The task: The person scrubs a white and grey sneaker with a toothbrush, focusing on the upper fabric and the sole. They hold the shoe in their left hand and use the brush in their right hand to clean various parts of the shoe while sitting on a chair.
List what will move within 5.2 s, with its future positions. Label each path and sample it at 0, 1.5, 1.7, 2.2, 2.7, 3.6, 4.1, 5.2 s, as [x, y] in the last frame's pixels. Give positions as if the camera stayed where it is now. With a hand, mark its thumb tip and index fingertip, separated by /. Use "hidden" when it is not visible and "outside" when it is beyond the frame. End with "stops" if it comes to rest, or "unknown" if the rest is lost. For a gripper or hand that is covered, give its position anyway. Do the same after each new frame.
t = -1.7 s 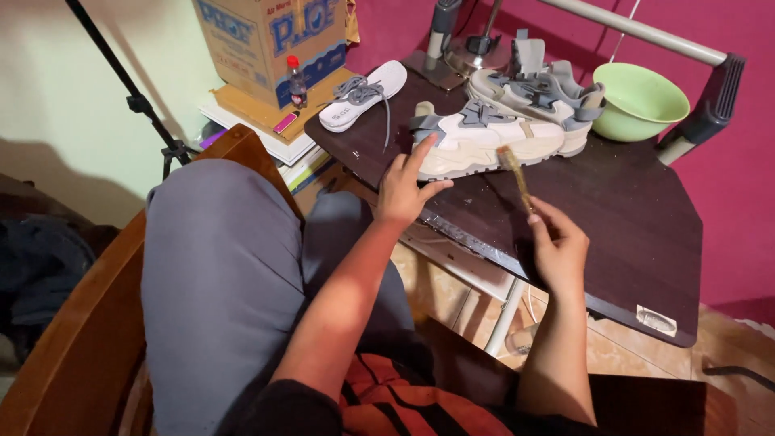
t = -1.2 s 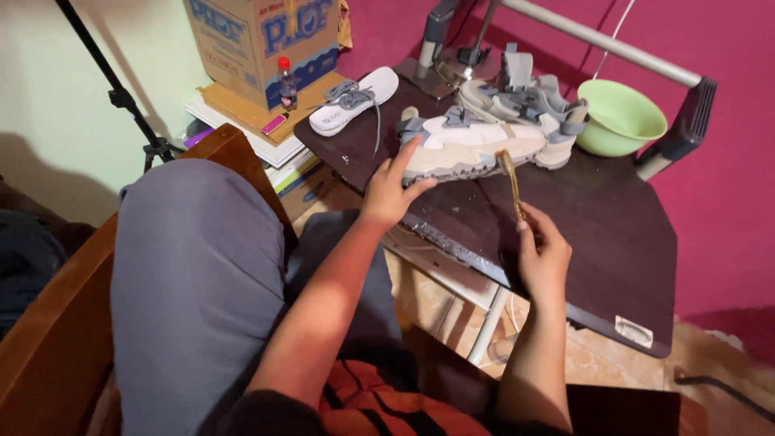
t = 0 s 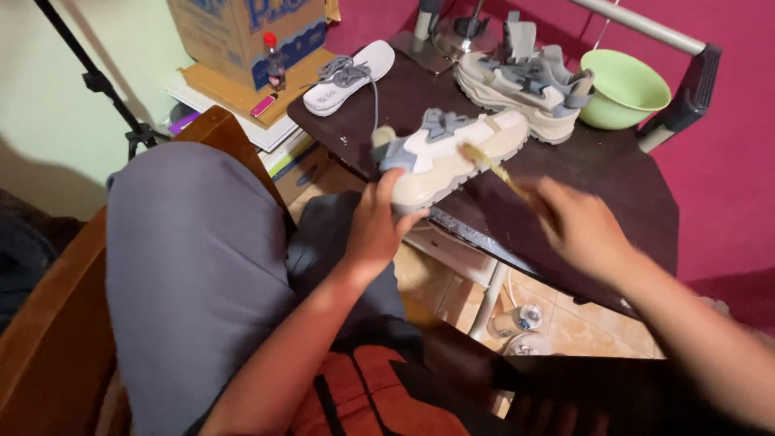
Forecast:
white and grey sneaker: [451, 155] [474, 174] [470, 176] [475, 175] [488, 180] [481, 178] [480, 178] [472, 174]
yellow toothbrush: [499, 173] [515, 205] [545, 174] [523, 199] [542, 190] [498, 220] [539, 184] [508, 213]
left hand: [424, 213]/[402, 172] [435, 245]/[450, 214] [438, 247]/[446, 212] [441, 244]/[448, 210] [433, 250]/[440, 206] [445, 252]/[423, 199] [439, 249]/[423, 201] [441, 242]/[415, 192]
right hand: [537, 209]/[517, 185] [546, 240]/[533, 221] [565, 214]/[558, 194] [547, 234]/[536, 210] [572, 230]/[561, 203] [526, 265]/[516, 235] [555, 223]/[555, 198] [530, 249]/[520, 222]

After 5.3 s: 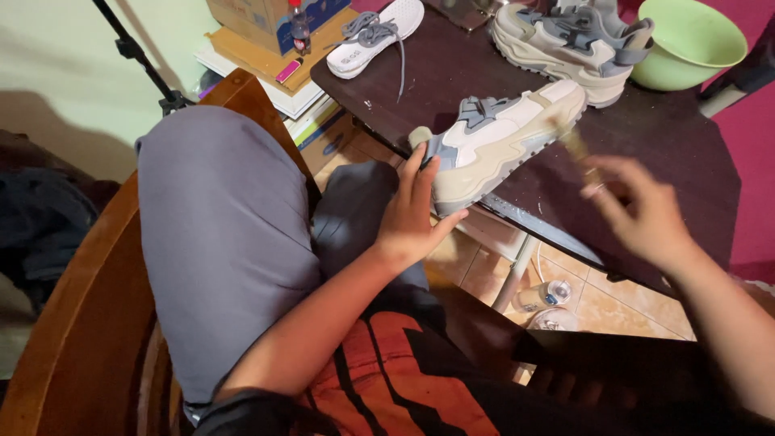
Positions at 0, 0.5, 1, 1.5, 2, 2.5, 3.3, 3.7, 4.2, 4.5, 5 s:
white and grey sneaker: [501, 139] [504, 140] [505, 141] [511, 146] [519, 147] [514, 151] [449, 169] [476, 199] [473, 193] [480, 197] [479, 199]
yellow toothbrush: [574, 148] [580, 151] [540, 189] [549, 174] [568, 169] [566, 165] [545, 174] [559, 162] [553, 164] [509, 223] [506, 210]
left hand: [463, 212]/[439, 159] [466, 212]/[441, 160] [464, 213]/[442, 160] [467, 216]/[447, 164] [469, 223]/[445, 154] [489, 181]/[418, 162] [396, 184]/[418, 184] [401, 199]/[451, 204] [399, 199]/[444, 202] [405, 211]/[440, 218] [407, 204]/[432, 229]
right hand: [589, 193]/[588, 164] [591, 195]/[593, 166] [551, 225]/[547, 194] [563, 208]/[557, 179] [586, 200]/[578, 167] [582, 200]/[568, 176] [567, 208]/[552, 189] [578, 202]/[571, 181] [570, 202]/[561, 181] [549, 245]/[534, 218] [547, 213]/[535, 198]

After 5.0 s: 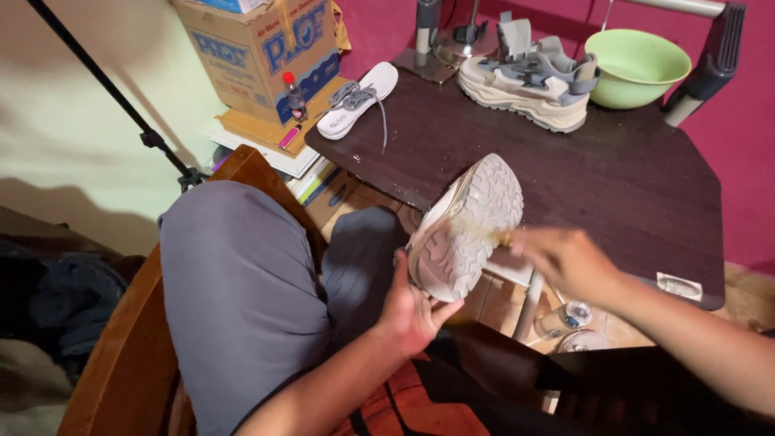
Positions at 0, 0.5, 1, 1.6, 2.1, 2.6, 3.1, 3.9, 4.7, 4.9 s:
yellow toothbrush: [490, 234] [491, 230] [516, 191] [480, 234] [471, 236] [492, 227] [479, 227] [466, 260] [488, 222] [500, 199]
left hand: [398, 241]/[428, 261] [388, 245]/[416, 260] [378, 227]/[407, 236] [387, 226]/[409, 234] [406, 232]/[403, 237] [409, 239]/[404, 243] [409, 234]/[398, 243] [416, 239]/[415, 252] [409, 239]/[418, 244] [400, 236]/[418, 242]
right hand: [528, 232]/[515, 220] [512, 248]/[497, 234] [539, 216]/[539, 203] [512, 246]/[508, 247] [518, 252]/[493, 236] [533, 241]/[511, 224] [528, 250]/[494, 234] [511, 281]/[481, 261] [527, 240]/[500, 228] [531, 222]/[511, 207]

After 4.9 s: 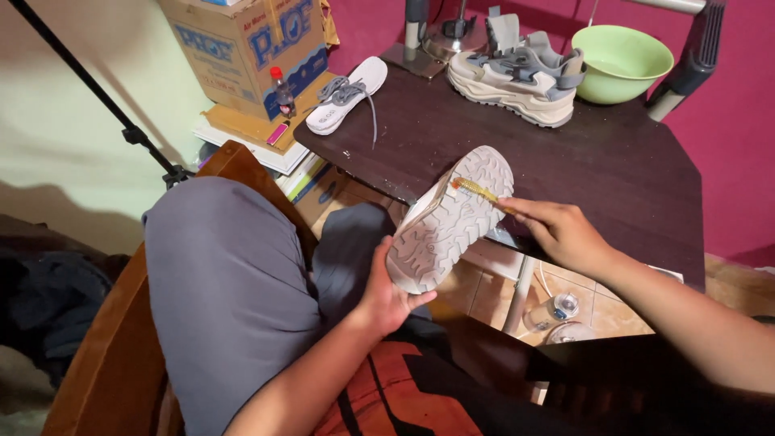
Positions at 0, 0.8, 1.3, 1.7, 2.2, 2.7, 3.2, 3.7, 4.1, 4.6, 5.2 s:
yellow toothbrush: [487, 195] [515, 168] [480, 214] [508, 186] [483, 212] [485, 197] [503, 176] [494, 189] [482, 211] [454, 262] [479, 202]
left hand: [388, 233]/[407, 239] [389, 244]/[415, 256] [387, 238]/[414, 251] [385, 242]/[419, 249] [387, 235]/[415, 251] [387, 237]/[414, 254] [389, 238]/[417, 252] [388, 238]/[417, 254] [394, 240]/[421, 255] [399, 241]/[427, 252] [403, 241]/[427, 252]
right hand: [518, 217]/[498, 203] [540, 199]/[527, 180] [532, 234]/[505, 224] [553, 211]/[527, 192] [521, 232]/[500, 218] [520, 220]/[499, 205] [527, 210]/[509, 188] [526, 219]/[509, 203] [523, 237]/[494, 221] [500, 279]/[466, 267] [528, 235]/[500, 213]

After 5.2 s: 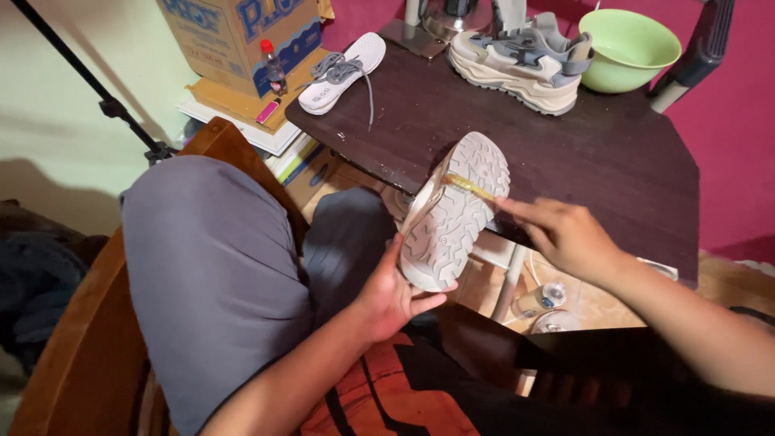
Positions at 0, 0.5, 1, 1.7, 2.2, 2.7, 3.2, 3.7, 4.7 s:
yellow toothbrush: [480, 191] [466, 218] [477, 192] [470, 202] [458, 238] [469, 239] [456, 249] [458, 247] [509, 186]
left hand: [400, 230]/[423, 241] [403, 236]/[431, 249] [430, 272]/[394, 215] [432, 270]/[407, 214] [433, 272]/[410, 218] [427, 275]/[408, 219] [447, 283]/[415, 221] [441, 277]/[408, 217] [431, 274]/[400, 219]
right hand: [528, 227]/[501, 203] [518, 252]/[485, 232] [512, 223]/[493, 204] [520, 237]/[496, 219] [498, 266]/[473, 234] [502, 268]/[475, 243] [484, 274]/[464, 253] [495, 269]/[476, 250] [541, 217]/[527, 196]

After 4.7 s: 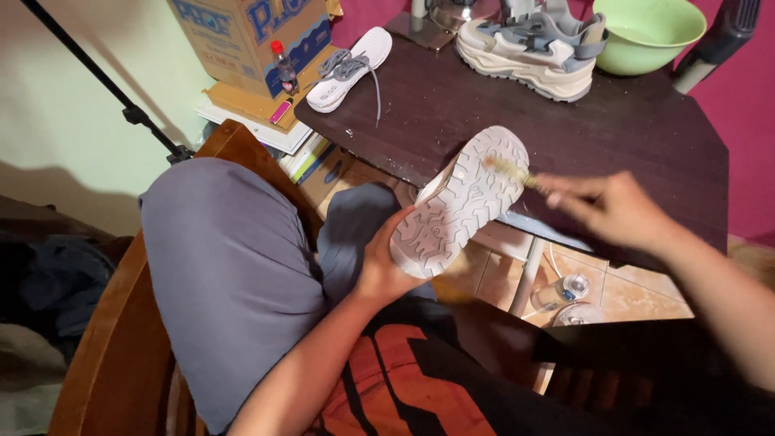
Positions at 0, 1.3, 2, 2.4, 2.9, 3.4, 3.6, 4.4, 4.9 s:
yellow toothbrush: [518, 174] [507, 182] [530, 162] [508, 180] [508, 184] [500, 187] [516, 174] [538, 159] [512, 183]
right hand: [553, 205]/[537, 184] [539, 210]/[519, 187] [553, 193]/[542, 168] [544, 210]/[523, 186] [543, 210]/[524, 189] [528, 211]/[515, 195] [539, 202]/[525, 187] [558, 186]/[552, 170] [548, 209]/[533, 194]

